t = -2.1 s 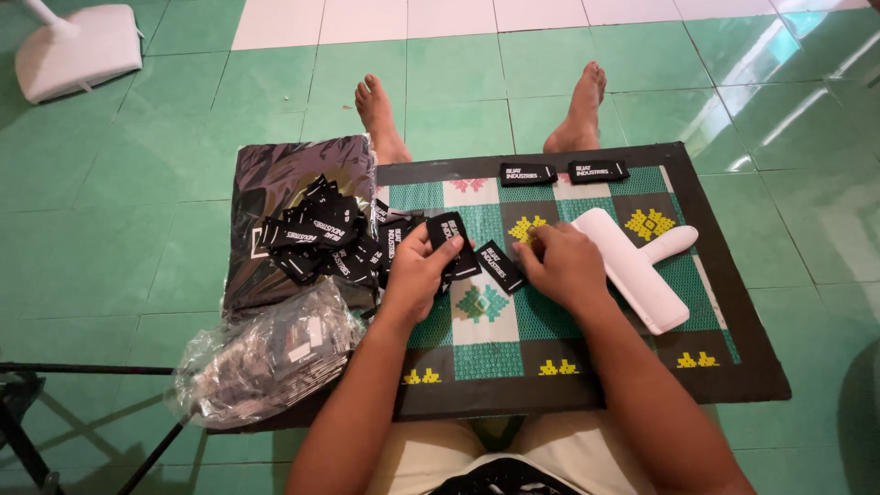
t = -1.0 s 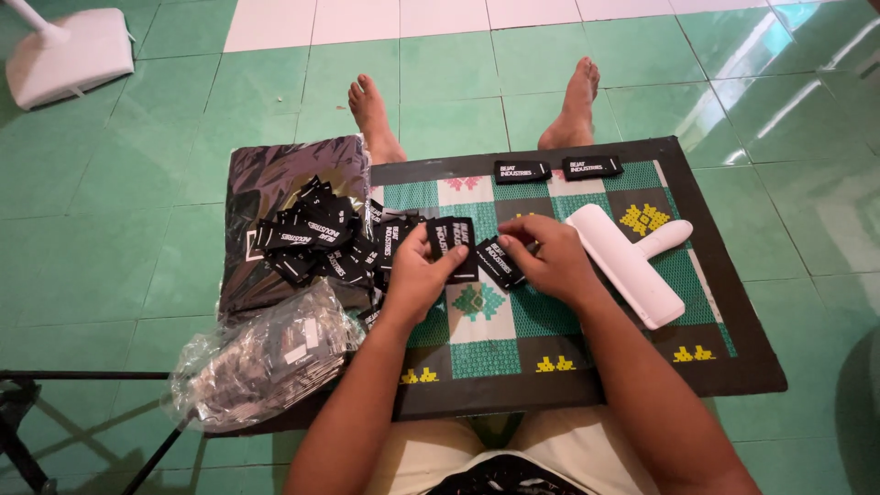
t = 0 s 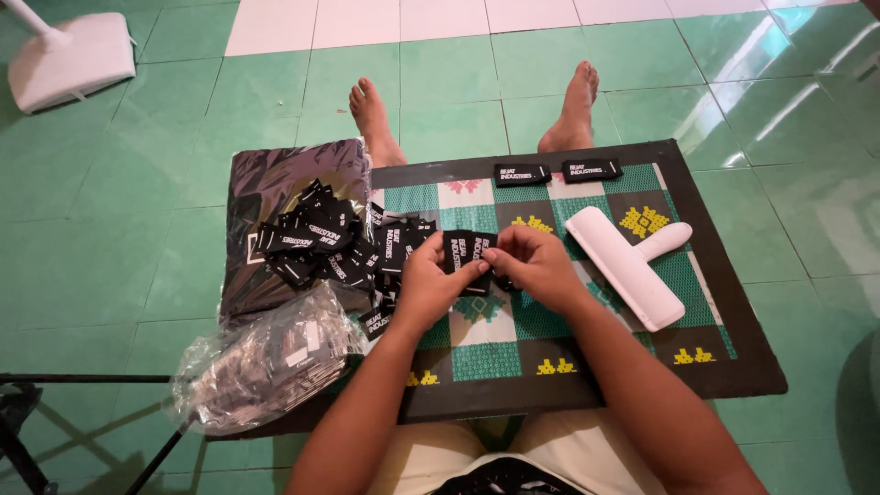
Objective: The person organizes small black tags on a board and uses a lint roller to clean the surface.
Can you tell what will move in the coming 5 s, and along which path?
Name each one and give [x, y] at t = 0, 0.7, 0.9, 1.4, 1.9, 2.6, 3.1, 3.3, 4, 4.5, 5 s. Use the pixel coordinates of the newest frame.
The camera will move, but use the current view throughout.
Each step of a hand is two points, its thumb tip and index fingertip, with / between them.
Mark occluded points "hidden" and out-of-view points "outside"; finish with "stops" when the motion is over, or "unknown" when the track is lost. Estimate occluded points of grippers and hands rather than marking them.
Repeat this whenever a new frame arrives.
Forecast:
stack of black tags: [461, 256] [460, 255] [457, 250] [475, 258] [500, 259] [498, 257] [499, 255] [499, 267] [449, 195] [456, 201] [456, 201]
black tag with white lettering: [483, 250] [480, 250] [497, 239] hidden hidden hidden hidden hidden hidden hidden hidden
left hand: [489, 267]/[474, 249] [493, 263]/[476, 243] [470, 250]/[466, 233] [487, 268]/[469, 225] [390, 222]/[382, 208] [436, 242]/[430, 216] [446, 246]/[432, 216] [448, 250]/[433, 218] [457, 266]/[441, 255] [441, 317]/[427, 291] [431, 313]/[421, 294]
right hand: [491, 256]/[492, 253] [488, 259]/[490, 252] [509, 231]/[511, 235] [489, 257]/[489, 244] [504, 242]/[510, 221] [500, 278]/[503, 233] [503, 279]/[505, 246] [509, 280]/[506, 258] [453, 194]/[444, 163] [342, 250]/[325, 232] [304, 228]/[312, 225]

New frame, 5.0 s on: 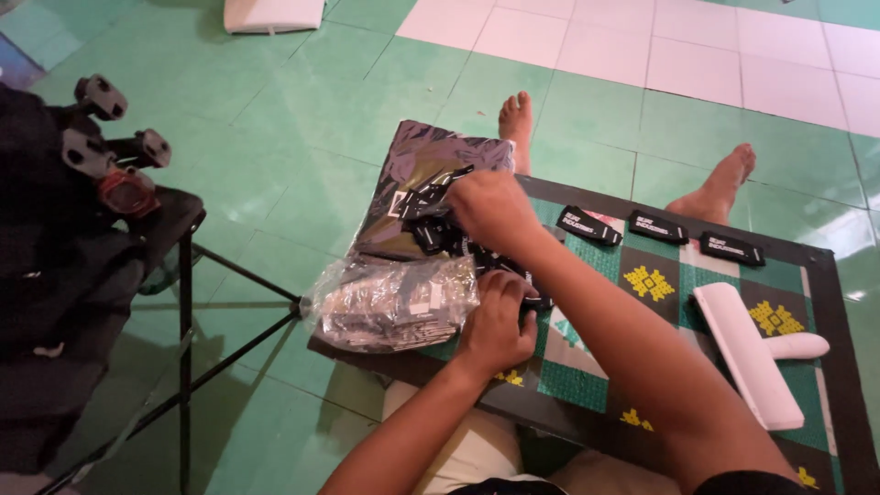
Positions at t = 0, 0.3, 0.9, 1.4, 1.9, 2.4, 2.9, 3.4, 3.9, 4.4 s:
pair of black tags with pale backs: hidden hidden hidden hidden [497, 187] [486, 203] [515, 195] [567, 230] [606, 268] [594, 262]
left hand: [531, 317]/[532, 296] [510, 308]/[512, 296] [502, 318]/[501, 304] [502, 319]/[502, 303] [502, 320]/[502, 302] [505, 317]/[504, 303] [521, 314]/[519, 309] [585, 321]/[574, 314] [609, 275]/[613, 266] [597, 264]/[588, 263]
right hand: [450, 200]/[456, 200] [477, 185]/[473, 190] [466, 242]/[467, 221] [470, 223]/[477, 218] [491, 197]/[495, 193] [496, 191]/[496, 179] [523, 183]/[530, 165] [581, 218]/[589, 204] [625, 255]/[626, 247] [604, 280]/[609, 260]

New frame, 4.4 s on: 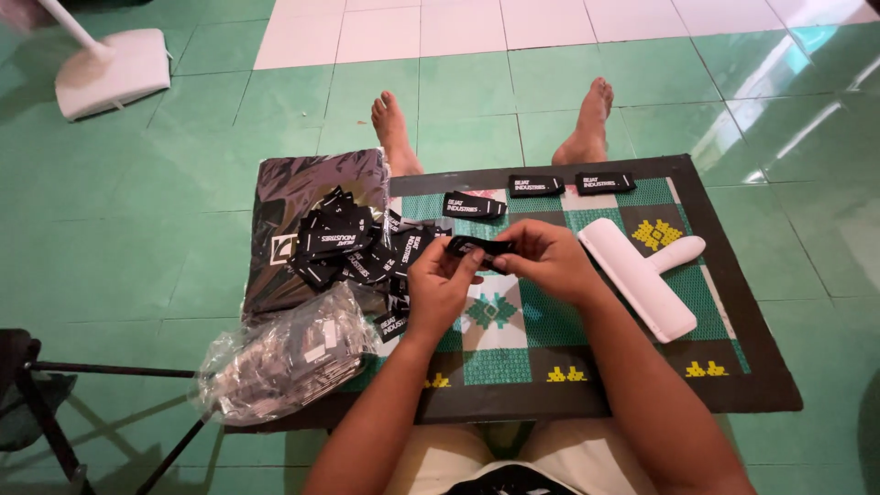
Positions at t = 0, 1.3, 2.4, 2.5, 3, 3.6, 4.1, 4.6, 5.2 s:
pair of black tags with pale backs: [480, 249] [498, 251] [499, 253] [499, 254] [500, 253] [497, 265] [493, 257] [487, 250] [490, 246]
left hand: [480, 251]/[474, 252] [477, 254]/[471, 240] [483, 258]/[477, 242] [479, 253]/[478, 243] [480, 254]/[472, 241] [467, 249]/[478, 249] [463, 241]/[465, 242] [458, 239]/[460, 239] [477, 252]/[470, 233]
right hand: [496, 263]/[495, 242] [522, 253]/[516, 238] [520, 255]/[516, 247] [522, 251]/[518, 244] [523, 245]/[515, 231] [553, 211]/[558, 207] [516, 251]/[517, 241] [517, 253]/[513, 232] [519, 248]/[517, 226]

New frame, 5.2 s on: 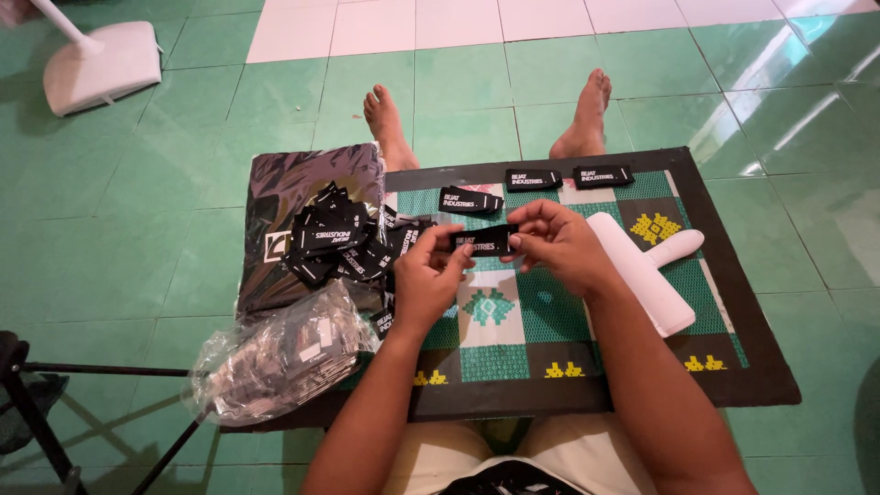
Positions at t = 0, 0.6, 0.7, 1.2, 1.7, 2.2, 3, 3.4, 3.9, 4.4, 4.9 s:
pair of black tags with pale backs: [483, 241] [487, 260] [487, 261] [485, 260] [485, 261] [489, 261] stops
left hand: [469, 247]/[461, 228] [469, 267]/[470, 248] [469, 266]/[470, 248] [469, 266]/[470, 252] [470, 267]/[469, 255] [469, 267]/[472, 257] [471, 267]/[470, 263] [470, 268]/[469, 264] [478, 267]/[479, 258] [477, 259]/[477, 256] [475, 253]/[477, 247]
right hand: [512, 242]/[510, 220] [514, 257]/[508, 251] [514, 256]/[509, 253] [510, 265]/[506, 252] [511, 263]/[510, 254] [511, 262]/[512, 256] [517, 260]/[518, 255] [516, 263]/[517, 254] [515, 264]/[518, 257] [516, 267]/[516, 255] [512, 250]/[509, 243]

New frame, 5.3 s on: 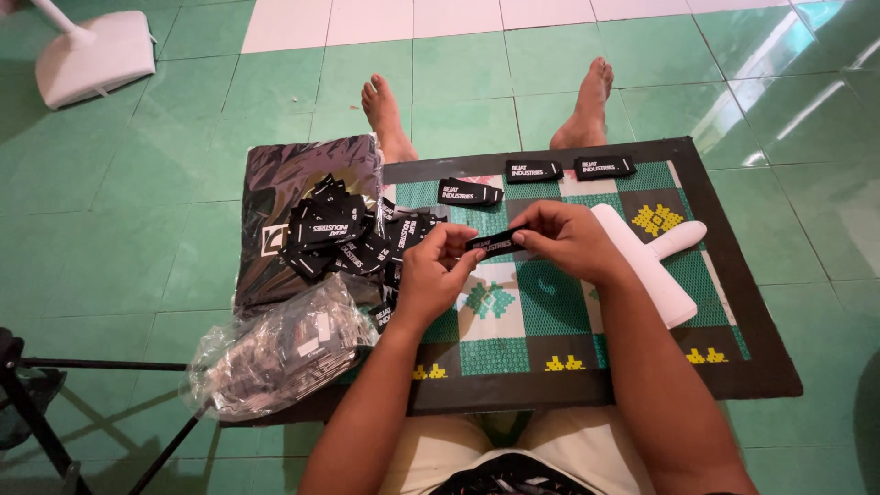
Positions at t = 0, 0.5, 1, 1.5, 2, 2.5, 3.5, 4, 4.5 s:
pair of black tags with pale backs: [495, 243] [495, 244] [496, 246] [494, 248] [495, 247] [509, 261] [528, 271] stops
left hand: [480, 252]/[472, 234] [473, 247]/[473, 234] [474, 243]/[471, 232] [473, 244]/[473, 234] [472, 243]/[473, 236] [490, 257]/[490, 253] [516, 264]/[503, 264] [513, 264]/[501, 264] [515, 278]/[510, 259]
right hand: [518, 236]/[511, 229] [517, 240]/[512, 231] [517, 242]/[512, 234] [516, 244]/[512, 234] [518, 239]/[513, 232] [533, 253]/[527, 241] [550, 267]/[548, 256] stops

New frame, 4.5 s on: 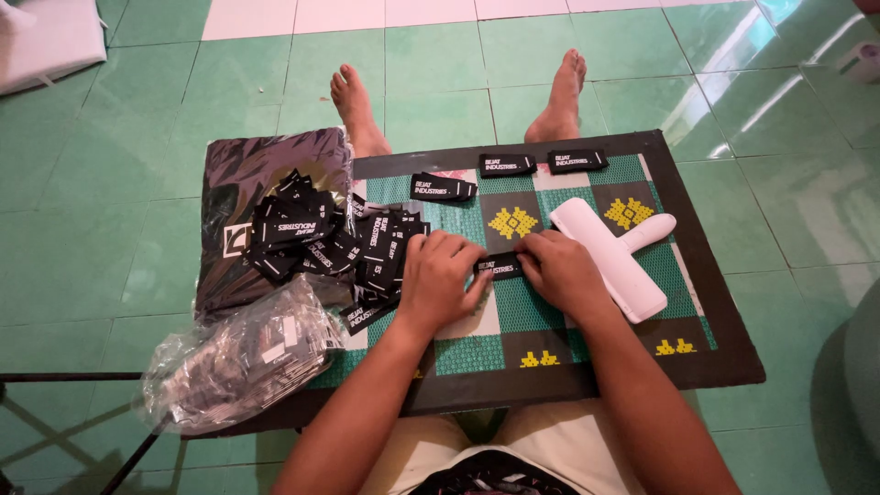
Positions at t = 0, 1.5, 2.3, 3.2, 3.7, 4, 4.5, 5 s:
white lint roller: [616, 254] [616, 254] [616, 254] [582, 271] [537, 280] [525, 282] [523, 282] [533, 281]
pair of black tags with pale backs: [500, 267] [500, 265] [504, 265] [505, 266] [489, 269] stops
left hand: [489, 274]/[483, 255] [483, 275]/[479, 262] [483, 276]/[479, 267] [477, 272]/[474, 274] [482, 307]/[482, 268] [480, 308]/[479, 266] [477, 312]/[478, 276] [471, 314]/[474, 279]
right hand: [521, 260]/[521, 250] [521, 260]/[522, 250] [539, 255]/[535, 237] [549, 269]/[556, 216] [506, 276]/[514, 229] [496, 283]/[500, 231] stops

